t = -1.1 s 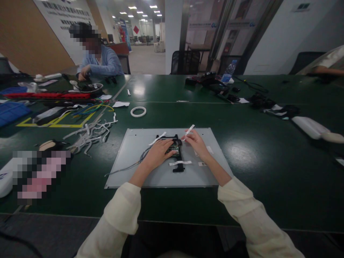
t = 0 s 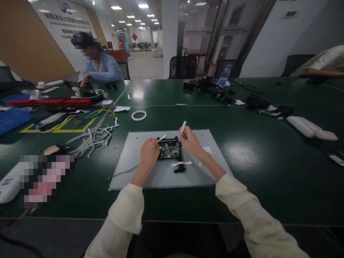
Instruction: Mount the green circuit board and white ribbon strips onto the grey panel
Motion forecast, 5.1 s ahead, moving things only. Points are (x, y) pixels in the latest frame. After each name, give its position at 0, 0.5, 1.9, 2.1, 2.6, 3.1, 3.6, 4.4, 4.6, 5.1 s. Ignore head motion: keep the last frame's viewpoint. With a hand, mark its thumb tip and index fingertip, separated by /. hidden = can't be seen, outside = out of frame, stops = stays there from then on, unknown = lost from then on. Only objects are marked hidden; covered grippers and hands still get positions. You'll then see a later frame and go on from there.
white ribbon strip: (183, 128) (168, 125) (179, 146) (178, 146) (177, 142) (179, 142) (178, 140) (178, 142) stops
left hand: (156, 143)/(158, 142) (153, 143)/(155, 140) (180, 138)/(180, 140) (179, 138)/(178, 139) (172, 134)/(173, 135) (171, 134)/(173, 134) (166, 132)/(167, 124) (169, 142)/(176, 137) (169, 142)/(175, 138) (174, 141)/(175, 139)
right hand: (179, 137)/(179, 131) (165, 136)/(166, 128) (184, 141)/(178, 151) (183, 141)/(177, 150) (181, 147)/(177, 151) (182, 147)/(183, 149) stops

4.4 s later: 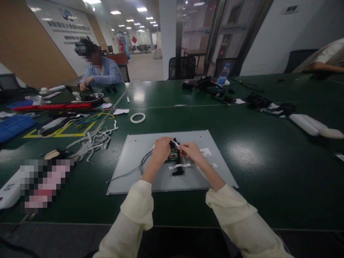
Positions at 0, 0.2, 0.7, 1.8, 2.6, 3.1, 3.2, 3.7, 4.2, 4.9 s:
left hand: (167, 144)/(174, 139) (167, 144)/(173, 140) (172, 143)/(173, 141) (171, 144)/(173, 141) (169, 143)/(172, 139) (169, 144)/(172, 143) (169, 144)/(171, 142) (169, 144)/(172, 143) (174, 150)/(178, 149) (172, 171)/(173, 170)
right hand: (180, 147)/(178, 151) (179, 147)/(178, 151) (180, 148)/(179, 151) (181, 150)/(183, 153) (182, 147)/(181, 152) (180, 149)/(181, 152) (181, 149)/(183, 152) (185, 155)/(186, 156) (186, 160)/(186, 165) (190, 162)/(191, 167)

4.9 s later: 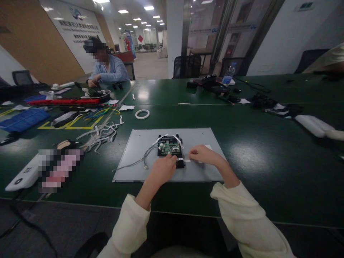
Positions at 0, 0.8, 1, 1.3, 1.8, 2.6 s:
grey panel: (173, 156) (171, 154) (173, 157) (175, 153) (219, 143) (259, 131)
green circuit board on black bracket: (170, 148) (170, 148) (169, 145) (170, 143) (206, 130) (271, 138)
white ribbon strip: (178, 140) (178, 140) (179, 141) (181, 137) (217, 127) hidden
white ribbon strip: (163, 137) (163, 137) (164, 136) (166, 133) (202, 119) hidden
left hand: (173, 164)/(175, 163) (149, 137)/(149, 139) (148, 137)/(148, 139) (147, 137)/(148, 138) (153, 140)/(155, 141) (154, 142)/(155, 143)
right hand: (191, 157)/(192, 161) (167, 179)/(160, 162) (162, 188)/(155, 175) (161, 173)/(157, 165) (186, 141)/(185, 133) (237, 133)/(241, 129)

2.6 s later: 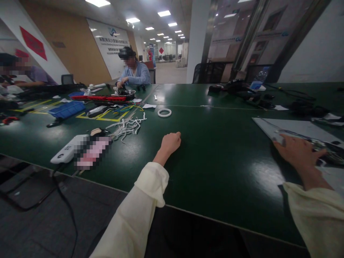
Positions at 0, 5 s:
grey panel: (306, 140) (282, 138)

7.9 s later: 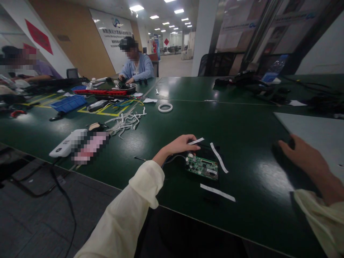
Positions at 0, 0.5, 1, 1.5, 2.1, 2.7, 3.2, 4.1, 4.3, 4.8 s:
grey panel: (318, 140) (298, 147) (253, 150) (229, 155) (208, 158) (204, 159) stops
green circuit board on black bracket: (203, 166) (201, 163) (194, 150) (191, 144) (195, 149) (198, 148) (197, 147) (206, 152) stops
white ribbon strip: (219, 158) (219, 153) (211, 136) (207, 129) (208, 139) (212, 139) (211, 139) (216, 143) stops
white ribbon strip: (196, 141) (195, 137) (187, 125) (184, 123) (190, 129) (194, 131) (194, 129) (193, 135) stops
white ribbon strip: (218, 192) (218, 190) (216, 173) (215, 163) (212, 166) (214, 165) stops
left hand: (201, 148)/(198, 146) (200, 144)/(196, 141) (191, 132)/(186, 130) (188, 128)/(183, 125) (193, 134)/(189, 133) (196, 134)/(193, 134) (193, 134)/(193, 131) (212, 146)/(214, 138) (212, 139)/(213, 138) (210, 140)/(210, 136)
right hand: (279, 140)/(291, 137) (252, 141)/(251, 134) (222, 163)/(211, 152) (213, 189)/(197, 178) (211, 219)/(193, 201) (211, 217)/(194, 202) (210, 215)/(194, 202) (208, 213)/(192, 200) (213, 192)/(199, 182) (225, 151)/(219, 147)

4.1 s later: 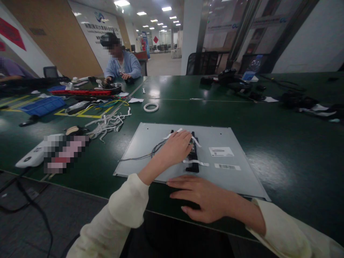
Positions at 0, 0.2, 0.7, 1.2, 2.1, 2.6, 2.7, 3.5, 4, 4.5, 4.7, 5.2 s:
left hand: (192, 144)/(194, 136) (193, 138)/(195, 136) (191, 138)/(192, 134) (190, 138)/(192, 134) (189, 138)/(192, 133) (189, 159)/(189, 165) (189, 160)/(187, 167) (164, 127)/(164, 129) (173, 134)/(170, 135) (173, 134)/(171, 135) (172, 132)/(170, 134) (170, 132)/(170, 136)
right hand: (184, 211)/(170, 199) (189, 191)/(176, 182) (205, 148)/(200, 145) (203, 148)/(198, 148) (206, 151)/(201, 152) (204, 161)/(203, 167) (205, 162)/(203, 168) (211, 146)/(207, 147) (179, 127)/(181, 127) (180, 129)/(180, 130) (180, 127)/(182, 128) (178, 129)/(180, 129)

